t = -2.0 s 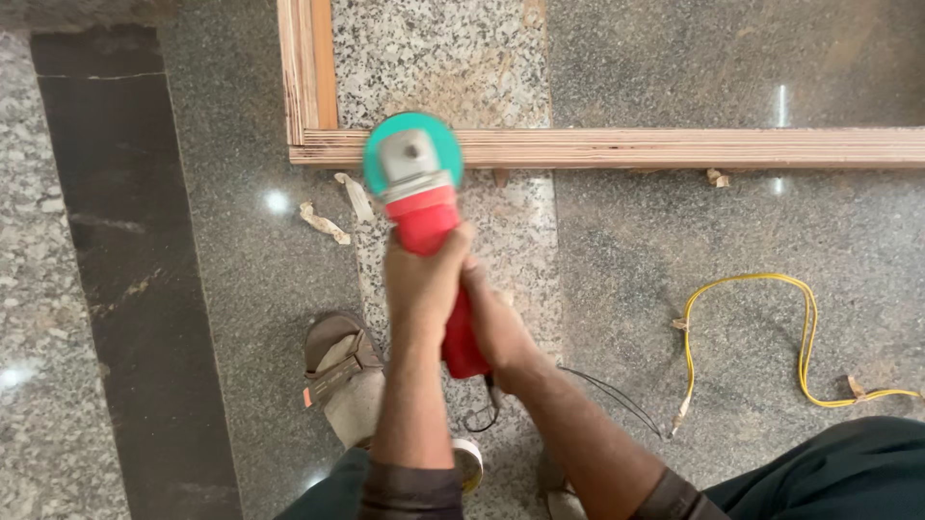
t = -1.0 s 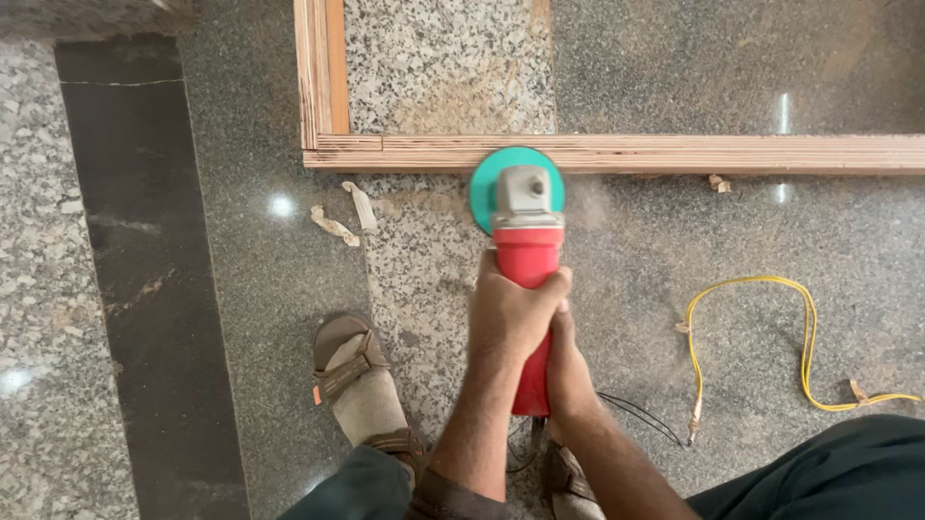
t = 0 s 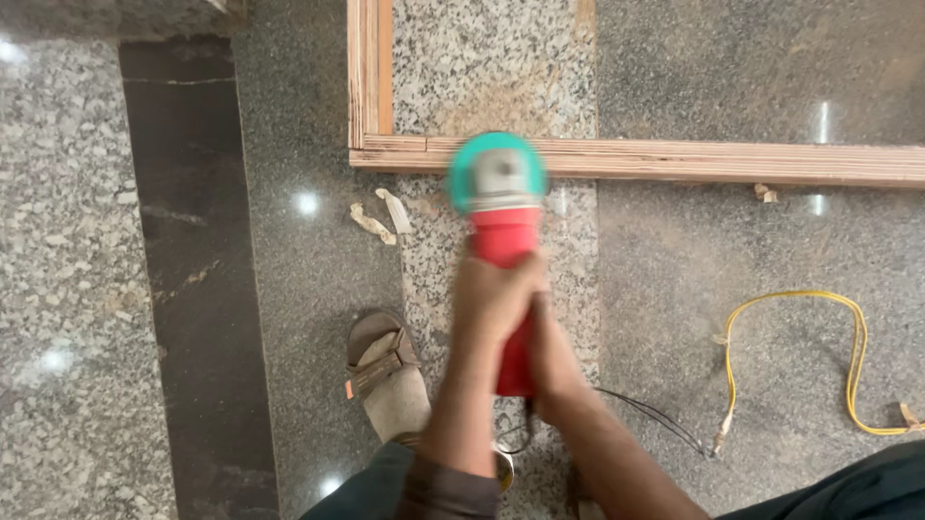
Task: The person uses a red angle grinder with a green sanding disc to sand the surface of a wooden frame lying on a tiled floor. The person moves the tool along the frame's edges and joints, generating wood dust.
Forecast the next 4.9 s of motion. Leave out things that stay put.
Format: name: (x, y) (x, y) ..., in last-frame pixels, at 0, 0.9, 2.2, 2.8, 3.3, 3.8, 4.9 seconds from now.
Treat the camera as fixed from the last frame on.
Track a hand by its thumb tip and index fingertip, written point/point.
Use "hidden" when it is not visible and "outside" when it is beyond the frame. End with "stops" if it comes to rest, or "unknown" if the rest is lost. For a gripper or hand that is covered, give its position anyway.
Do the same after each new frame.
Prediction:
red angle grinder with green disc: (506, 253) (558, 258) (656, 221) (662, 215) (732, 157) (885, 250) (615, 347)
yellow power cable: (809, 293) (809, 293) (763, 358) outside outside hidden hidden
left hand: (543, 254)/(519, 241) (590, 267)/(556, 245) (703, 215)/(669, 206) (702, 217)/(666, 194) (794, 164)/(746, 140) outside/(872, 229) (642, 336)/(621, 331)
right hand: (545, 290)/(499, 303) (588, 299)/(533, 306) (747, 336)/(732, 283) outside outside outside (659, 225)/(644, 156)

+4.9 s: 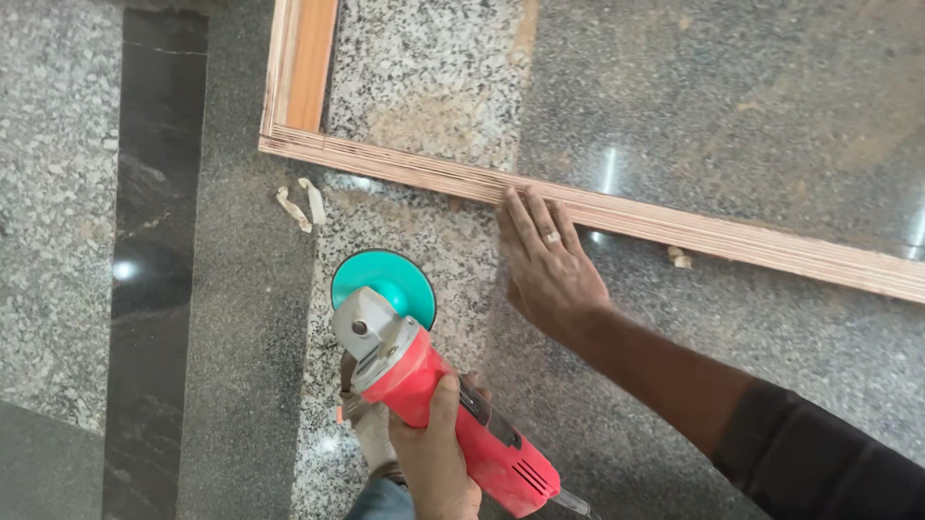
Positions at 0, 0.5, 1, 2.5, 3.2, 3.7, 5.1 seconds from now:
red angle grinder with green disc: (419, 384) (410, 349) (422, 277) (511, 298) (552, 317) (679, 351) (795, 386)
left hand: (447, 381)/(437, 371) (443, 341)/(425, 323) (455, 275)/(442, 267) (547, 305)/(525, 280) (612, 326)/(580, 300) (740, 370)/(697, 330) (883, 416)/(812, 365)
right hand: (519, 274)/(506, 201) (495, 299)/(515, 232) (462, 300)/(422, 326) (546, 344)/(499, 339) (590, 360)/(534, 365) (711, 400)/(642, 391) (783, 436)/(717, 421)

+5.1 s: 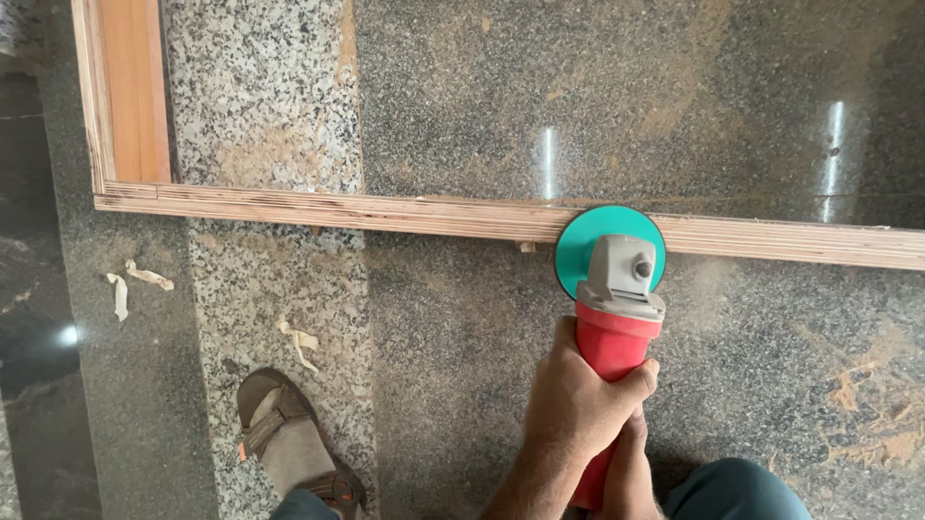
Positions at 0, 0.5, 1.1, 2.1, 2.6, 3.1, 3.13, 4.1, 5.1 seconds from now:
red angle grinder with green disc: (611, 347) (511, 336) (541, 345) (565, 351) (545, 350) (590, 327) (578, 326) (625, 373) (733, 351)
left hand: (647, 366)/(603, 329) (560, 336)/(528, 313) (600, 347)/(564, 325) (623, 364)/(585, 336) (608, 357)/(572, 324) (636, 336)/(583, 309) (623, 333)/(573, 308) (665, 376)/(613, 343) (818, 370)/(744, 336)
right hand: (619, 391)/(575, 386) (549, 378)/(509, 392) (586, 386)/(546, 395) (599, 400)/(550, 403) (581, 401)/(534, 401) (622, 376)/(570, 379) (612, 374)/(561, 375) (631, 426)/(586, 417) (760, 399)/(687, 399)

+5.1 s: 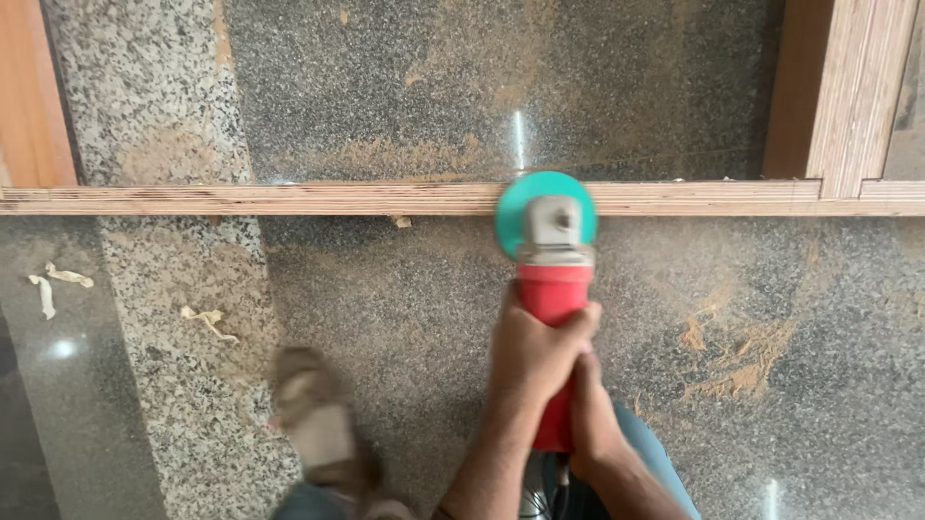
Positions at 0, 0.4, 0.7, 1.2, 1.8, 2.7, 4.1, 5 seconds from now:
red angle grinder with green disc: (554, 303) (474, 297) (554, 297) (483, 291) (462, 293) (657, 306) (729, 305) (693, 305)
left hand: (591, 310)/(551, 288) (508, 294)/(481, 278) (579, 305)/(532, 275) (514, 283)/(499, 280) (501, 284)/(486, 276) (716, 309)/(656, 287) (796, 317)/(723, 290) (753, 319)/(688, 286)
right hand: (583, 344)/(538, 351) (517, 327)/(483, 342) (582, 334)/(532, 332) (529, 316)/(491, 334) (512, 314)/(479, 344) (696, 338)/(632, 344) (767, 347)/(694, 344) (729, 347)/(656, 357)

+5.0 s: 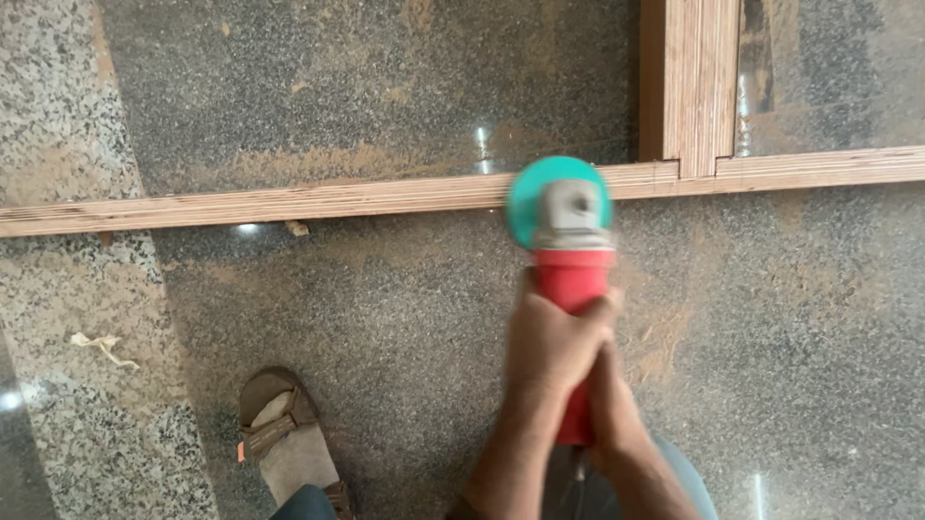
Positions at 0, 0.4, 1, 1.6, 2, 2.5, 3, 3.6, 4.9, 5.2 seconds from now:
red angle grinder with green disc: (571, 292) (422, 295) (646, 282) (651, 284) (660, 288) (664, 298) (655, 300) (670, 293) (676, 296) (685, 294)
left hand: (609, 299)/(560, 273) (463, 279)/(441, 267) (707, 287)/(645, 266) (716, 284)/(653, 264) (720, 293)/(663, 272) (724, 302)/(661, 278) (726, 300)/(662, 278) (731, 297)/(668, 276) (750, 292)/(687, 270) (762, 287)/(692, 266)
right hand: (609, 333)/(552, 350) (468, 316)/(440, 358) (677, 330)/(622, 332) (682, 337)/(627, 331) (690, 338)/(626, 343) (695, 343)/(639, 343) (692, 342)/(634, 340) (701, 336)/(639, 338) (703, 347)/(645, 345) (711, 348)/(651, 339)

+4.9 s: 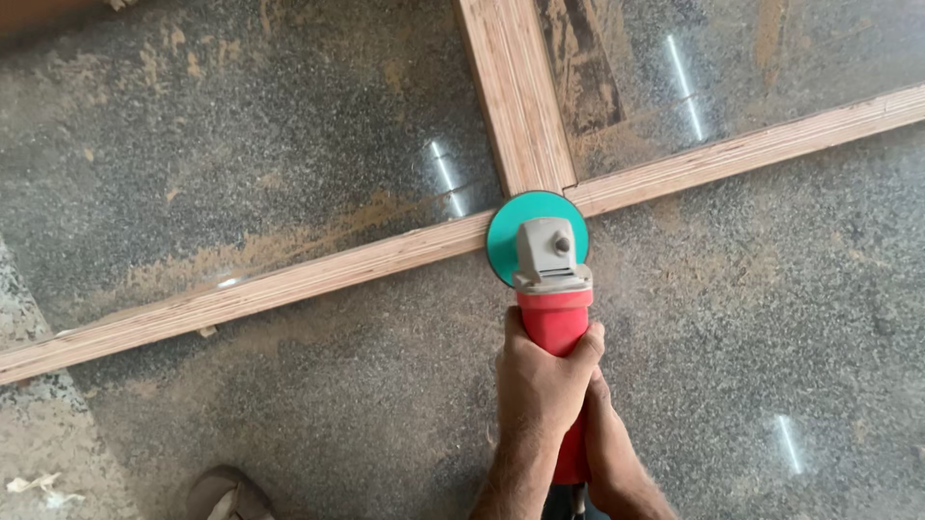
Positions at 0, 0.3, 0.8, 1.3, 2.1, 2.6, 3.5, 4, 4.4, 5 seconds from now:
red angle grinder with green disc: (555, 328) (564, 323) (570, 295) (541, 301) (546, 315) (527, 335) (559, 337) (585, 326) (553, 323) (566, 315)
left hand: (596, 326)/(547, 308) (608, 317)/(554, 302) (627, 291)/(569, 279) (597, 296)/(546, 278) (605, 303)/(553, 276) (587, 317)/(545, 305) (603, 331)/(556, 307) (636, 314)/(586, 296) (603, 303)/(545, 289) (619, 291)/(559, 275)
right hand: (596, 367)/(553, 370) (604, 367)/(557, 364) (603, 345)/(559, 344) (572, 357)/(528, 356) (571, 371)/(533, 351) (551, 381)/(515, 369) (588, 394)/(552, 374) (614, 372)/(572, 363) (600, 360)/(560, 361) (612, 347)/(570, 355)

